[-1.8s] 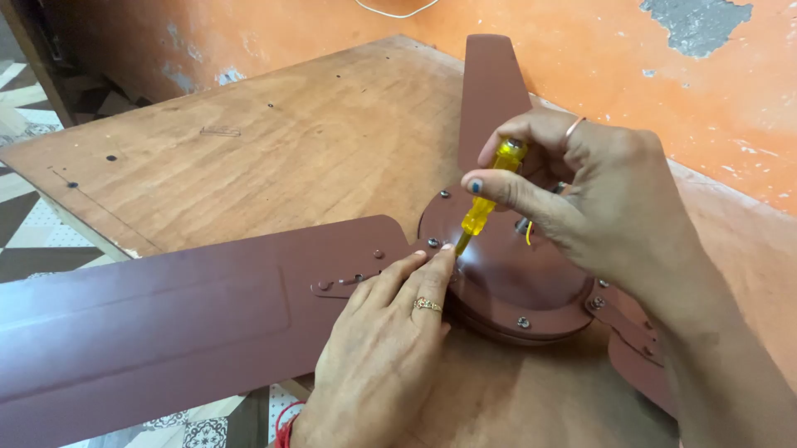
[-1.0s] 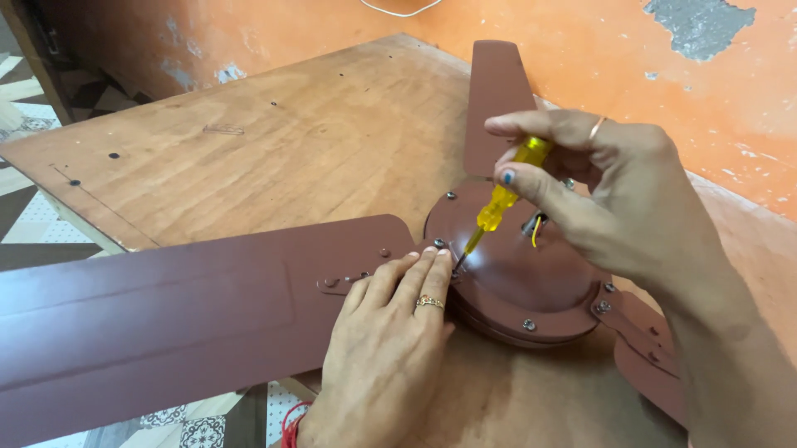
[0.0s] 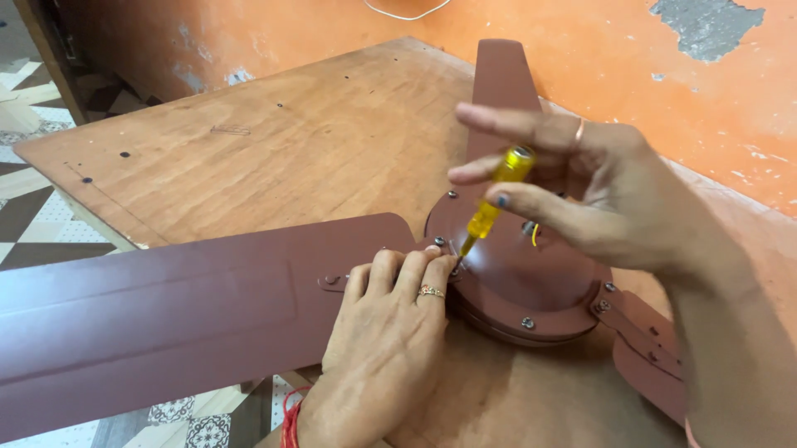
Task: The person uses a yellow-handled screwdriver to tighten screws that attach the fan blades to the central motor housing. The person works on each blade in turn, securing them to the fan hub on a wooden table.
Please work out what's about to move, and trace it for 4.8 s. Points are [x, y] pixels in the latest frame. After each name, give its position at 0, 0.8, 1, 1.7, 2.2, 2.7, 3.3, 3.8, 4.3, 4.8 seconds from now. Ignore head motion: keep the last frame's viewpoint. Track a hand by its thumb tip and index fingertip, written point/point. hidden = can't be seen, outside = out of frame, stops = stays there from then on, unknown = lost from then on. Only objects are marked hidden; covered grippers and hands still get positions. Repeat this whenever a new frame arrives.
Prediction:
yellow-handled screwdriver: [492, 205] [476, 204] [479, 209] [482, 195] [470, 207] [477, 200] [489, 203] [487, 203] [479, 198] [475, 197]
left hand: [425, 311]/[440, 250] [436, 319]/[438, 249] [433, 318]/[437, 252] [431, 309]/[440, 250] [439, 320]/[444, 248] [444, 290]/[431, 220] [517, 224]/[529, 213] [499, 229]/[508, 227] [489, 235]/[488, 223] [468, 224]/[485, 220]
right hand: [495, 196]/[462, 118] [467, 177]/[468, 145] [471, 191]/[465, 161] [455, 191]/[476, 125] [461, 205]/[457, 182] [487, 186]/[461, 133] [475, 175]/[493, 155] [483, 190]/[501, 175] [491, 191]/[477, 124] [496, 200]/[481, 105]

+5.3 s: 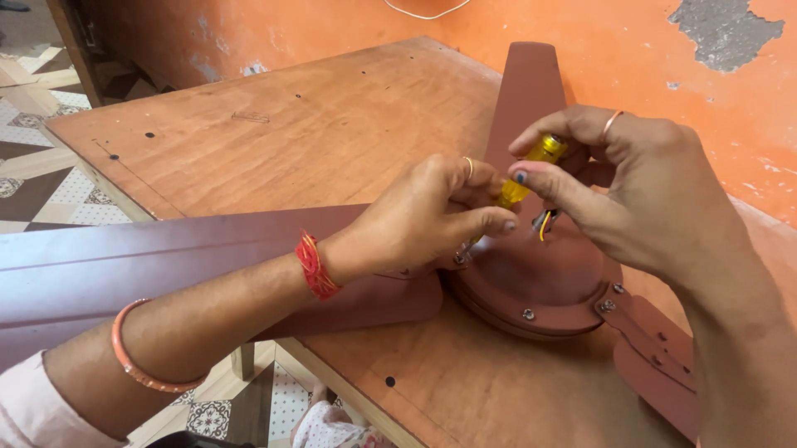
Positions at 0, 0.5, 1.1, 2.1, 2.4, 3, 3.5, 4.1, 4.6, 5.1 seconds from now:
yellow-handled screwdriver: [512, 193] [499, 196] [503, 196] [501, 205] [501, 198] [502, 202] [504, 200] [511, 174] [486, 223] [496, 236]
left hand: [514, 220]/[519, 197] [508, 231]/[487, 207] [509, 229]/[513, 182] [495, 234]/[502, 208] [493, 228]/[497, 209] [497, 237]/[498, 204] [487, 245]/[480, 220] [534, 178]/[570, 103] [481, 171]/[461, 156] [502, 195]/[487, 181]
right hand: [524, 168]/[522, 154] [516, 188]/[487, 129] [500, 164]/[523, 166] [516, 191]/[495, 129] [495, 163]/[525, 151] [501, 197]/[507, 195] [504, 194]/[512, 158] [530, 216]/[560, 146] [621, 141]/[640, 79] [614, 148]/[636, 75]

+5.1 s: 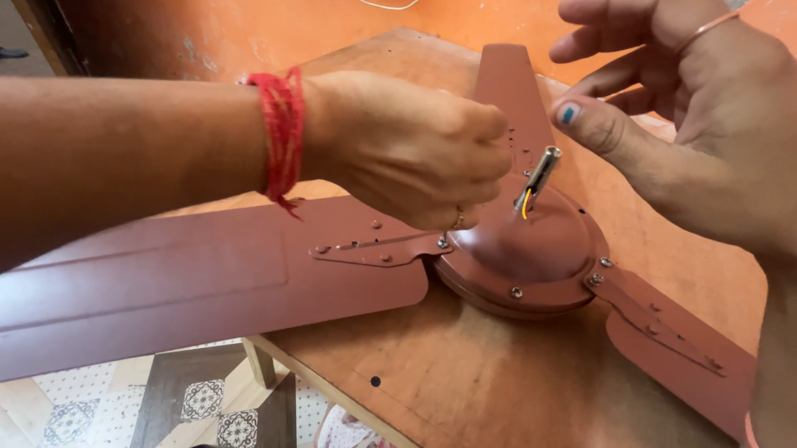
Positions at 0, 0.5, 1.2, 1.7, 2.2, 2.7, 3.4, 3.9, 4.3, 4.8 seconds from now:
yellow-handled screwdriver: [446, 231] [447, 240] [436, 193] [467, 189] [454, 172] [443, 186] [422, 196] [440, 227] [425, 243] [413, 240]
brown three-blade ceiling fan: [516, 245] [516, 245] [516, 245] [516, 245] [516, 245] [482, 251] [465, 258] stops
left hand: [448, 182]/[428, 168] [444, 192]/[418, 184] [427, 217]/[439, 202] [479, 181]/[485, 151] [414, 182]/[429, 175] [413, 245]/[430, 248] [420, 266]/[408, 253] [429, 270]/[423, 254] [439, 272]/[444, 257] [410, 265]/[425, 255]
right hand: [564, 112]/[582, 15] [557, 109]/[557, 37] [549, 199]/[526, 147] [449, 225]/[485, 52] [428, 165]/[459, 96] [427, 165]/[465, 136] [391, 203]/[385, 161] [484, 51]/[460, 126] [410, 76]/[389, 150] [423, 58]/[381, 95]

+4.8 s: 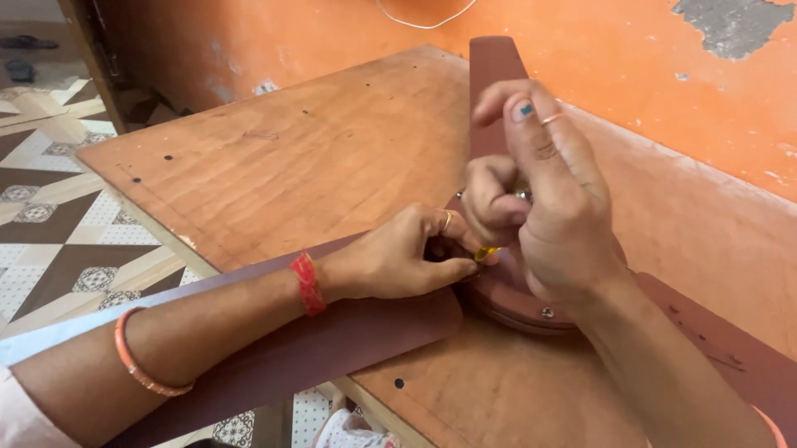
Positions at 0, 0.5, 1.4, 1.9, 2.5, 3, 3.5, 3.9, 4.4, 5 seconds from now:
yellow-handled screwdriver: [491, 246] [492, 204] [490, 214] [491, 211] [492, 200] [487, 206] [484, 214] [482, 208] [486, 199] [469, 210]
left hand: [476, 270]/[486, 262] [480, 259]/[490, 260] [480, 267]/[471, 267] [477, 257]/[499, 255] [474, 250]/[486, 254] [484, 262]/[471, 257] [474, 254]/[497, 254] [471, 254]/[463, 245] [470, 243]/[482, 239] [477, 261]/[454, 242]
right hand: [531, 107]/[486, 130] [486, 98]/[447, 132] [498, 192]/[525, 195] [490, 193]/[508, 188] [491, 185]/[516, 173] [470, 187]/[497, 174] [493, 223]/[443, 167] [486, 185]/[514, 158] [515, 178]/[471, 145] [454, 201]/[485, 169]

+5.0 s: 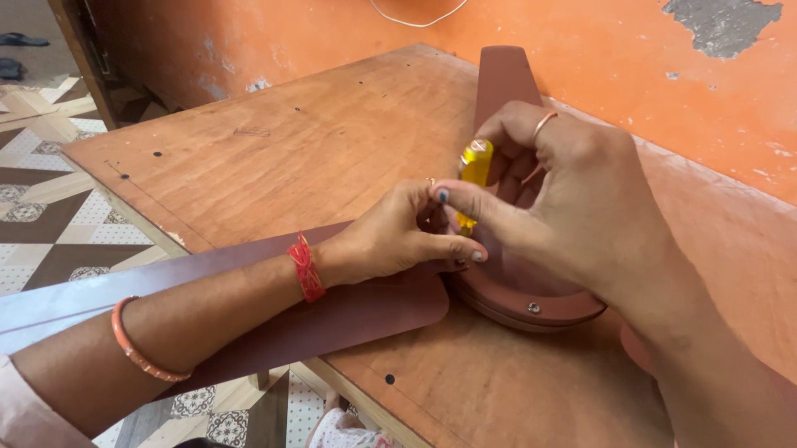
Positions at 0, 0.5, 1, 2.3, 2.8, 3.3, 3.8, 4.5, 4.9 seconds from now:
yellow-handled screwdriver: [471, 199] [498, 196] [479, 186] [465, 191] [489, 186] [478, 182] [502, 193] [493, 177] [494, 189]
left hand: [478, 251]/[455, 232] [474, 238]/[481, 234] [477, 246]/[465, 228] [475, 249]/[455, 233] [471, 236]/[484, 235] [478, 243]/[455, 225] [473, 242]/[484, 239] [472, 230]/[475, 229] [477, 241]/[481, 245]
right hand: [457, 190]/[488, 158] [502, 183]/[478, 130] [467, 185]/[500, 155] [455, 184]/[486, 146] [505, 168]/[480, 97] [485, 167]/[501, 141] [488, 189]/[468, 129] [504, 158]/[494, 117] [515, 164]/[523, 159]

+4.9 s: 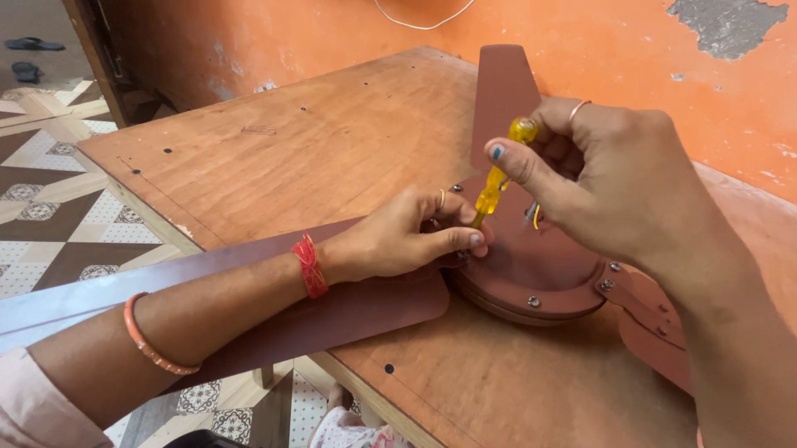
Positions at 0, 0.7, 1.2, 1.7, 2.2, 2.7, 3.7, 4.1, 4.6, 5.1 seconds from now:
yellow-handled screwdriver: [494, 185] [484, 172] [489, 175] [498, 183] [498, 184] [494, 179] [481, 190] [486, 191] [504, 203] [486, 192]
left hand: [478, 238]/[482, 241] [473, 225]/[478, 228] [475, 226]/[486, 235] [478, 238]/[479, 244] [479, 238]/[487, 232] [474, 226]/[477, 231] [477, 247]/[474, 233] [486, 242]/[468, 229] [486, 249]/[480, 238] [475, 243]/[477, 235]
right hand: [516, 160]/[524, 155] [496, 156]/[501, 104] [490, 151]/[511, 127] [501, 158]/[521, 156] [499, 162]/[514, 141] [516, 165]/[490, 114] [482, 165]/[477, 134] [491, 178]/[463, 135] [514, 202]/[479, 143] [472, 174]/[494, 167]

